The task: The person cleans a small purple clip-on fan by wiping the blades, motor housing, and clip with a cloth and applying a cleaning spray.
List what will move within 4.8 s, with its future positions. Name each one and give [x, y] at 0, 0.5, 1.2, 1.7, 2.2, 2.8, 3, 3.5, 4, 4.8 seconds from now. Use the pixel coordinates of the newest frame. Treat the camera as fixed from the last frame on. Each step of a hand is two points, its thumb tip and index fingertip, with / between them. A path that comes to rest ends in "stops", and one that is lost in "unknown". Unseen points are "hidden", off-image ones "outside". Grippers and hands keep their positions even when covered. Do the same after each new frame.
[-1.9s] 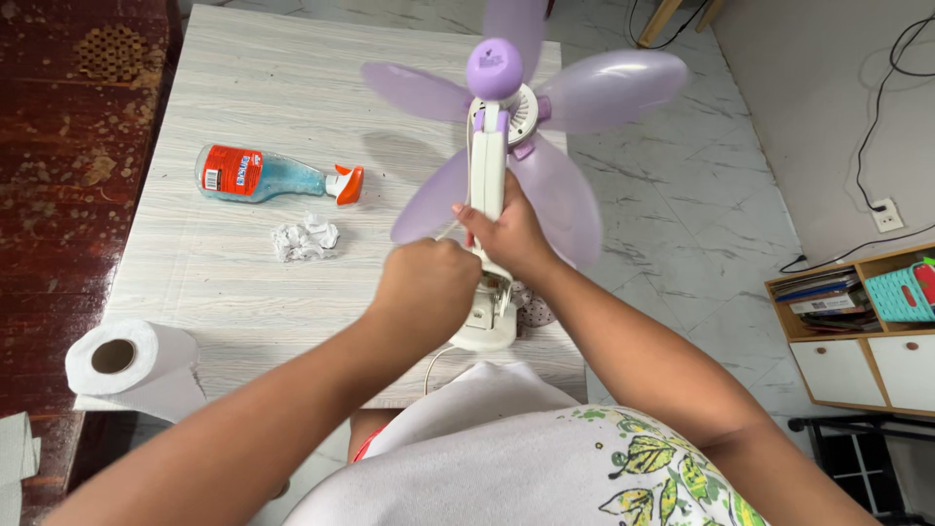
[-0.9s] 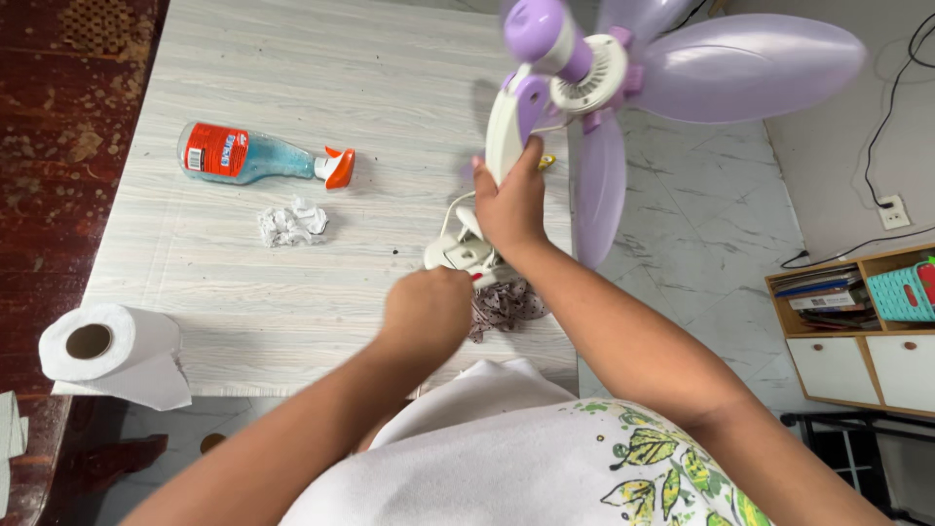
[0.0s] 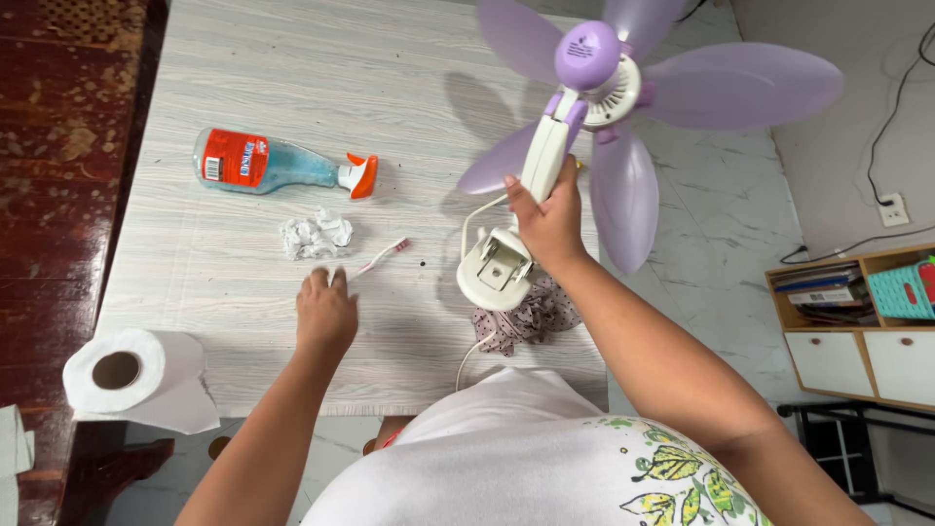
purple and white clip-on fan: [577, 124] [503, 139] [401, 176] [433, 198] [435, 201] [475, 196] [468, 168] [480, 101] [452, 78] [476, 79]
red and white toothbrush: [365, 267] [359, 246] stops
pink polka-dot cloth: [529, 316] [529, 316] [517, 299] [570, 281] [515, 286] [542, 319] [537, 285] [538, 264] [527, 269] [522, 291]
left hand: [357, 293]/[343, 273] [471, 275]/[468, 227] [444, 216]/[429, 191] [456, 230]/[456, 232] [456, 226]/[464, 240] [487, 234]/[490, 247] [475, 201]/[490, 224] [499, 149]/[502, 158] [510, 118]/[499, 129] [540, 116]/[520, 118]
right hand: [510, 180]/[537, 154] [464, 189]/[478, 159] [514, 309]/[519, 307] [612, 299]/[606, 293] [446, 331]/[470, 324] [551, 353]/[542, 346] [528, 310]/[516, 292] [526, 293]/[526, 301] [497, 282]/[512, 259] [493, 294]/[483, 266]

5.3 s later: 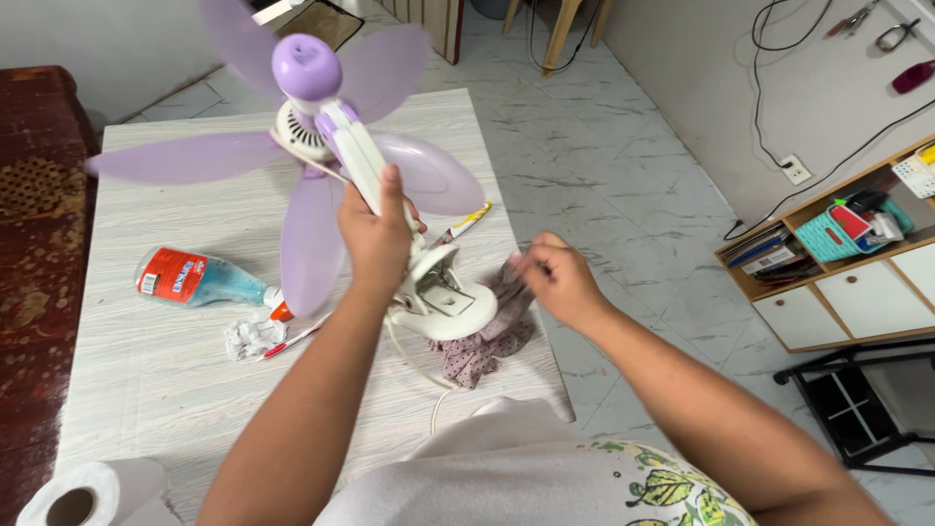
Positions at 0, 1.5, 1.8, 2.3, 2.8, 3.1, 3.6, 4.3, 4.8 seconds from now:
purple and white clip-on fan: [348, 161] [422, 188] [388, 212] [418, 212] [398, 204] [411, 190] [388, 175] [419, 243] [425, 232]
pink polka-dot cloth: [489, 333] [484, 354] [526, 276] [476, 277] [461, 290] [474, 276] [479, 354] [475, 342] [489, 323]
left hand: [392, 166]/[396, 183] [419, 190]/[426, 184] [422, 210]/[409, 205] [454, 235]/[438, 210] [439, 230]/[428, 211] [452, 235]/[437, 206] [397, 185]/[399, 170] [405, 194]/[433, 205] [400, 188]/[374, 80]
right hand: [502, 271]/[503, 272] [495, 289]/[472, 285] [560, 246]/[545, 231] [483, 303]/[482, 292] [451, 335]/[454, 316] [456, 326]/[454, 314] [489, 260]/[453, 282] [448, 275]/[436, 239] [491, 212]/[459, 202]

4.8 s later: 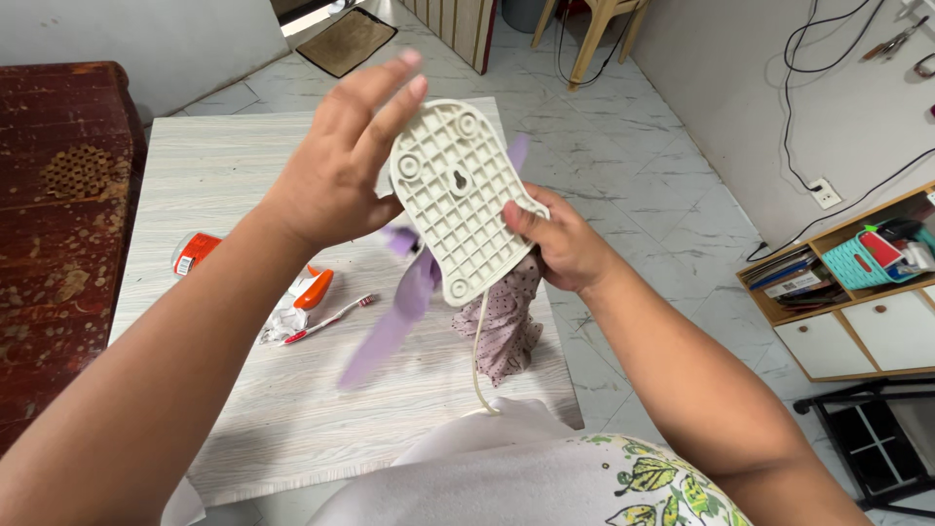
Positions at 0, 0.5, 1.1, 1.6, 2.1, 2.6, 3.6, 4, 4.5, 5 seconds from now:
purple and white clip-on fan: [446, 226] [420, 258] [427, 300] [420, 303] [419, 319] [423, 324] [426, 324] stops
pink polka-dot cloth: [504, 319] [503, 318] [552, 299] [549, 239] [477, 279] [482, 289] [488, 289] [486, 285] [496, 297] [500, 303]
left hand: [424, 181]/[405, 74] [416, 171]/[424, 130] [403, 218]/[382, 193] [396, 232]/[368, 222] [394, 235]/[363, 228] [408, 249]/[384, 230] [428, 257]/[413, 241] [422, 252]/[406, 243] [423, 251]/[401, 233] [446, 249]/[434, 233]
right hand: [512, 208]/[480, 199] [509, 189]/[470, 203] [592, 261]/[594, 211] [602, 179]/[630, 173] [460, 188]/[455, 184] [447, 190]/[429, 193] [449, 192]/[453, 189] [462, 184]/[467, 179] [453, 203]/[456, 185] [435, 187]/[387, 190]

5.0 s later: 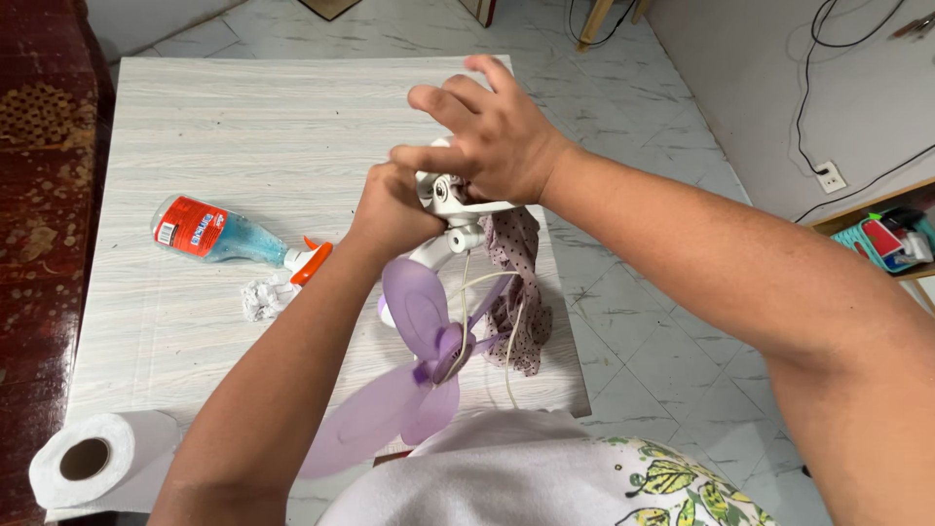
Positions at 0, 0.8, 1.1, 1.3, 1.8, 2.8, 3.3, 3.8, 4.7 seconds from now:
purple and white clip-on fan: [432, 304] [420, 302] [414, 300] [416, 293] [416, 294] [415, 284] [402, 272] [393, 252] [408, 263]
pink polka-dot cloth: [516, 278] [507, 275] [500, 270] [506, 260] [507, 271] [497, 267] [602, 212] [613, 240] [560, 282]
left hand: [456, 217]/[443, 199] [427, 218]/[411, 184] [422, 219]/[409, 185] [424, 208]/[413, 173] [418, 215]/[409, 180] [427, 191]/[424, 148] [434, 184]/[433, 131] [396, 164]/[376, 64] [287, 127]/[301, 140]
right hand: [448, 149]/[397, 150] [465, 176]/[450, 84] [491, 176]/[513, 82] [506, 175]/[530, 107] [510, 182]/[501, 144] [461, 196]/[481, 180] [782, 115]/[741, 100] [725, 184]/[622, 171] [677, 169]/[607, 169]

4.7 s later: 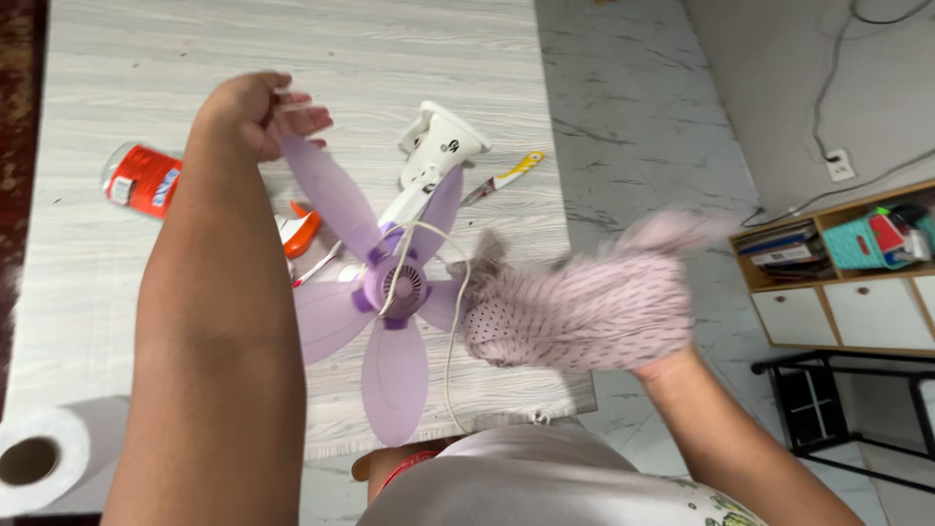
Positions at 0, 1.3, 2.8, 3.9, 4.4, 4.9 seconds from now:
purple and white clip-on fan: [402, 248] [388, 211] [407, 213] [385, 218] [371, 254] [374, 255]
pink polka-dot cloth: [584, 307] [448, 320] [461, 327] [466, 325] [531, 234] [457, 283]
left hand: [278, 78]/[293, 95] [402, 293]/[421, 276] [400, 278]/[424, 280] [356, 271]/[377, 285] [316, 301]/[330, 313] [369, 329]/[358, 296]
right hand: [739, 209]/[653, 191] [436, 395]/[423, 361] [445, 321]/[442, 321] [467, 290]/[461, 290] [541, 176]/[545, 177] [414, 271]/[415, 252]

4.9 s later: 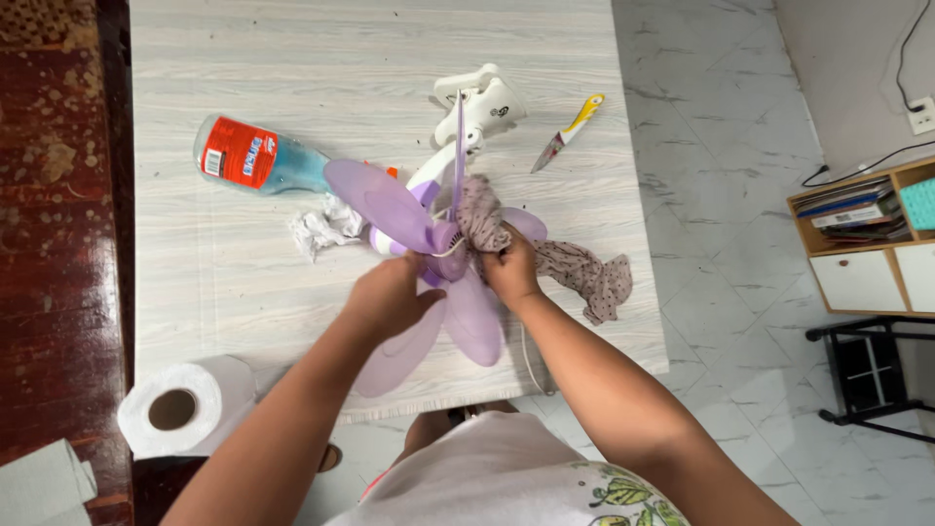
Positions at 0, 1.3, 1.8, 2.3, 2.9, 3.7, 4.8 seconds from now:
purple and white clip-on fan: [438, 226] [440, 224] [436, 212] [462, 180] [470, 171] [519, 113] [557, 132]
pink polka-dot cloth: [533, 251] [563, 302] stops
left hand: [443, 297]/[431, 266] [410, 276]/[413, 257] [408, 248]/[428, 184] [433, 170]/[441, 138] [438, 263]/[451, 240] [455, 125]/[476, 120] [496, 239]/[508, 211]
right hand: [479, 241]/[479, 222] [520, 205]/[531, 163] [491, 214]/[503, 188] [493, 182]/[502, 176] [506, 159]/[512, 166] [516, 188]/[528, 153] [577, 177]/[511, 160]

